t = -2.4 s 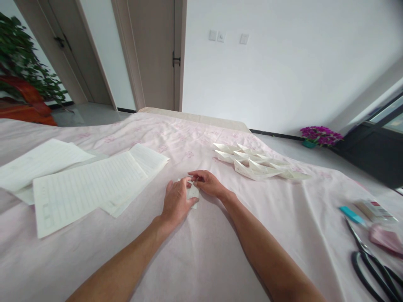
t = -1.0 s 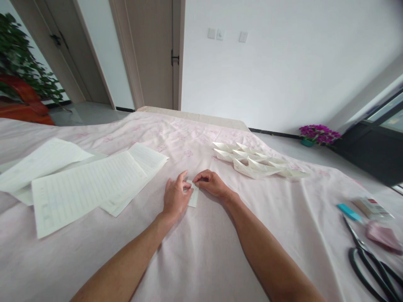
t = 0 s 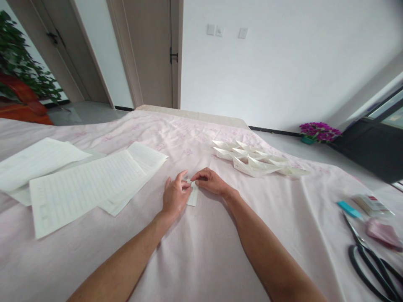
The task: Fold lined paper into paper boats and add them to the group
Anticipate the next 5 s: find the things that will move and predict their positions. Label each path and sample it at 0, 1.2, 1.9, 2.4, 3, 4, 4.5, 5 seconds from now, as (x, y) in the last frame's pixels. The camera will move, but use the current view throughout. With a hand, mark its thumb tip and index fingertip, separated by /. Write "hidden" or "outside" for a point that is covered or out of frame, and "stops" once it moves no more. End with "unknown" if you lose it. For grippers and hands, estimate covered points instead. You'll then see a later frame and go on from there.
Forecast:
small folded lined paper: (191, 193) (191, 193) (192, 193) (192, 192) (189, 191) (187, 200) stops
left hand: (189, 187)/(188, 172) (190, 185)/(192, 187) (192, 187)/(194, 188) (192, 190)/(193, 190) (192, 206)/(192, 192) (187, 192)/(188, 193) (188, 203)/(188, 195) (191, 200)/(187, 200)
right hand: (197, 182)/(192, 182) (196, 181)/(197, 185) (199, 177)/(196, 179) (197, 180)/(198, 180) (200, 178)/(198, 175) (200, 197)/(196, 190) (198, 200)/(199, 193) (200, 200)/(197, 196)

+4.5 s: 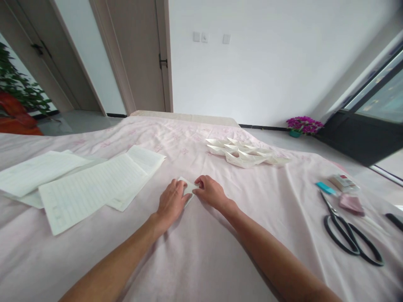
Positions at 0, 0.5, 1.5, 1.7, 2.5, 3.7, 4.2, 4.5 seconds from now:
small folded lined paper: (188, 189) (188, 190) (188, 188) (188, 189) (189, 189) (191, 192) (189, 195) (187, 198)
left hand: (188, 194)/(187, 187) (190, 192)/(187, 192) (190, 192)/(189, 193) (191, 192)/(190, 192) (189, 188)/(189, 193) (190, 191)/(189, 186) (187, 184)/(186, 184) (186, 186)/(188, 185)
right hand: (196, 191)/(197, 185) (198, 191)/(195, 188) (198, 190)/(194, 189) (197, 190)/(194, 189) (199, 187)/(198, 189) (196, 187)/(199, 185) (201, 185)/(199, 184) (196, 195)/(190, 194)

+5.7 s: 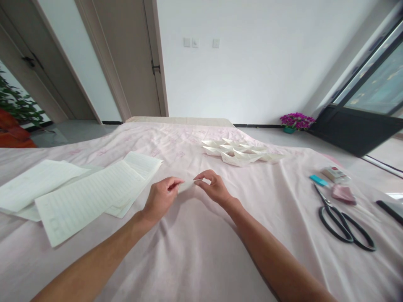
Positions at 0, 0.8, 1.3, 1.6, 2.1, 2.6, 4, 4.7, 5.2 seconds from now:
small folded lined paper: (186, 185) (199, 202) (200, 205) (192, 197) (189, 189) (189, 190) (189, 187) stops
left hand: (179, 185)/(184, 183) (188, 205)/(190, 202) (202, 219)/(196, 199) (182, 207)/(191, 195) (187, 195)/(187, 189) (189, 191)/(187, 192) (190, 187)/(189, 191) stops
right hand: (197, 183)/(195, 182) (198, 194)/(197, 183) (200, 195)/(196, 185) (202, 194)/(200, 190) (199, 193)/(196, 186) (199, 192)/(195, 188) (198, 188)/(198, 191) (198, 187)/(198, 189) (201, 187)/(200, 188)

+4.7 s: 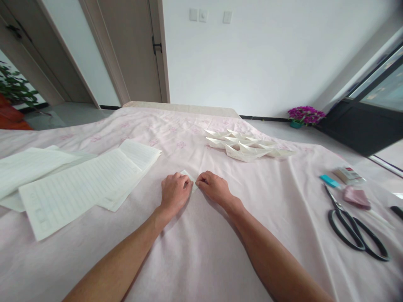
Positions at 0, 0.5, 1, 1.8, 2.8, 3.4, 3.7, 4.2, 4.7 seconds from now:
small folded lined paper: (191, 182) (192, 182) (192, 182) (191, 183) (193, 183) (190, 189) (186, 189) (180, 188) (174, 194)
left hand: (189, 182)/(188, 186) (190, 182)/(188, 186) (190, 182)/(188, 186) (191, 183)/(188, 185) (192, 180)/(192, 169) (189, 175)/(187, 165) (186, 179)/(184, 166) (178, 200)/(182, 186) (172, 193)/(180, 187)
right hand: (199, 182)/(199, 184) (202, 182)/(201, 183) (204, 183)/(200, 183) (201, 183)/(201, 185) (198, 181)/(201, 180) (205, 186)/(196, 179) (200, 192)/(196, 190) (196, 191)/(192, 189) (183, 191)/(181, 187)

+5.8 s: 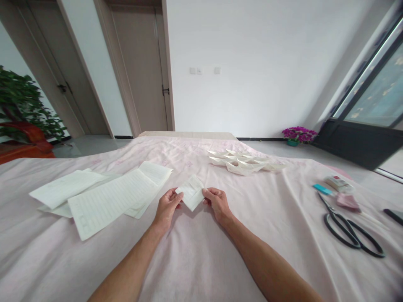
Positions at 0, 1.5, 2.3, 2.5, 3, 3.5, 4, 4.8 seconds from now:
small folded lined paper: (191, 193) (198, 198) stops
left hand: (182, 193)/(182, 193) (193, 193)/(195, 181) (190, 205)/(192, 199) (189, 202)/(192, 198) (185, 199)/(189, 198) (176, 201)/(187, 197) (184, 198)/(186, 200) (186, 194)/(185, 198)
right hand: (203, 190)/(202, 198) (212, 200)/(203, 197) (213, 202)/(203, 199) (210, 201)/(203, 198) (209, 198)/(206, 200) (209, 195)/(209, 198) (209, 193)/(209, 197) (207, 190)/(211, 196)

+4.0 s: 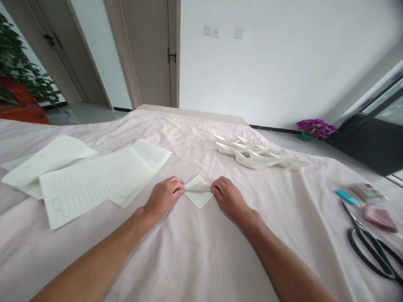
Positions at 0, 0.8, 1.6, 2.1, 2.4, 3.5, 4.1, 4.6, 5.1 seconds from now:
left hand: (183, 189)/(184, 192) (185, 185)/(183, 189) (183, 184)/(182, 185) (189, 187)/(200, 182) (193, 191)/(203, 186) (198, 207)/(203, 187) (196, 206)/(203, 186) (182, 218)/(186, 198) (189, 215)/(189, 192)
right hand: (213, 187)/(213, 191) (211, 184)/(215, 191) (211, 182)/(214, 187) (211, 182)/(214, 187) (211, 182)/(214, 187) (213, 185)/(215, 181) (209, 192)/(198, 185) (207, 196)/(194, 187) (206, 196)/(194, 188)

